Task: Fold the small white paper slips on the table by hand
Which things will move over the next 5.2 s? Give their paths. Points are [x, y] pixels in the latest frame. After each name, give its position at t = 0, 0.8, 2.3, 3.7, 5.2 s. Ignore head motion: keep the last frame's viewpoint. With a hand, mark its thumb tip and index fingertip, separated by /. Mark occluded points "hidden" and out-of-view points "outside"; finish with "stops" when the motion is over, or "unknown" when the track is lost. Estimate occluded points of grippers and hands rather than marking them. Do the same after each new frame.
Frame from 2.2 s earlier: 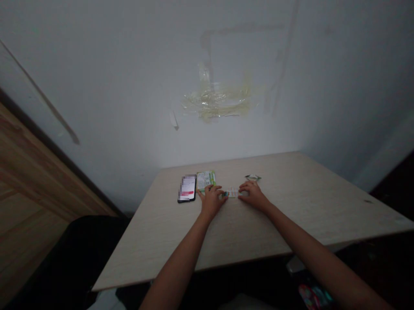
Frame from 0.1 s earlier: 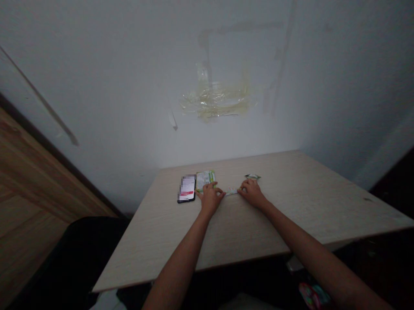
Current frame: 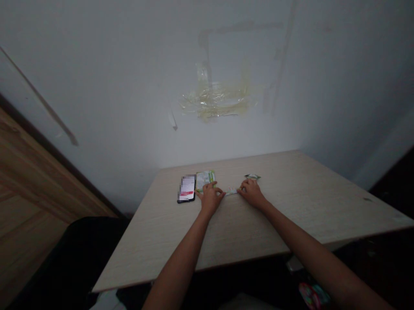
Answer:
right hand: [238, 190]/[241, 190] [238, 189]/[242, 189] [239, 193]/[235, 192] [237, 192]/[233, 192] [237, 196]/[234, 197]

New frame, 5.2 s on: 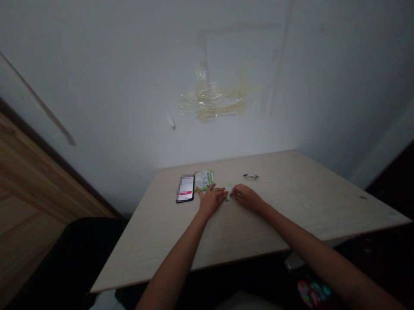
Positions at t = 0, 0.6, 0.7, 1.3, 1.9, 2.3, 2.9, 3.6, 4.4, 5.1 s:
right hand: [236, 195]/[232, 196] [236, 197]/[233, 198] [236, 196]/[233, 195] [236, 190]/[233, 190] [236, 187]/[233, 184] [237, 188]/[235, 184] [233, 191]/[233, 186] [232, 193]/[233, 189] [233, 199]/[233, 197] [233, 199]/[234, 195]

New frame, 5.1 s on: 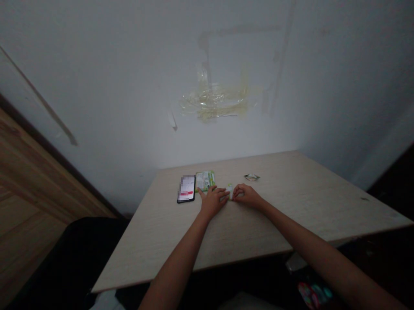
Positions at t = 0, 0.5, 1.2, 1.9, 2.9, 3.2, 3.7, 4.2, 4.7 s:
right hand: [234, 199]/[235, 196] [235, 195]/[237, 191] [233, 193]/[235, 191] [234, 193]/[236, 191] [233, 191]/[235, 190] [233, 188]/[235, 187] [236, 185]/[237, 184] [233, 193]/[233, 190] [233, 196]/[234, 193]

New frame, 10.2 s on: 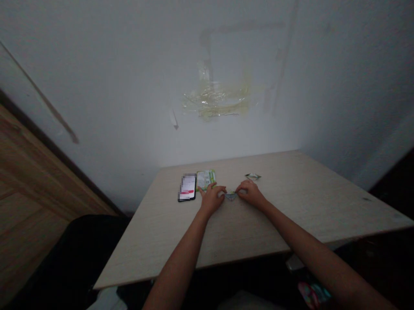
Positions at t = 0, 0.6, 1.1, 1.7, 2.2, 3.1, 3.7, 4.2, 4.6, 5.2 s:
left hand: [223, 196]/[227, 193] [230, 196]/[227, 194] [231, 197]/[230, 194] [231, 197]/[231, 194] [231, 198]/[230, 190] [230, 194]/[229, 187] [227, 194]/[227, 186] [227, 198]/[228, 195] [226, 197]/[226, 193] [224, 196]/[224, 193]
right hand: [240, 193]/[236, 193] [235, 194]/[236, 193] [235, 195]/[234, 192] [234, 193]/[235, 193] [235, 194]/[235, 193] [239, 196]/[233, 196] [236, 199]/[230, 199] [237, 200]/[231, 199] stops

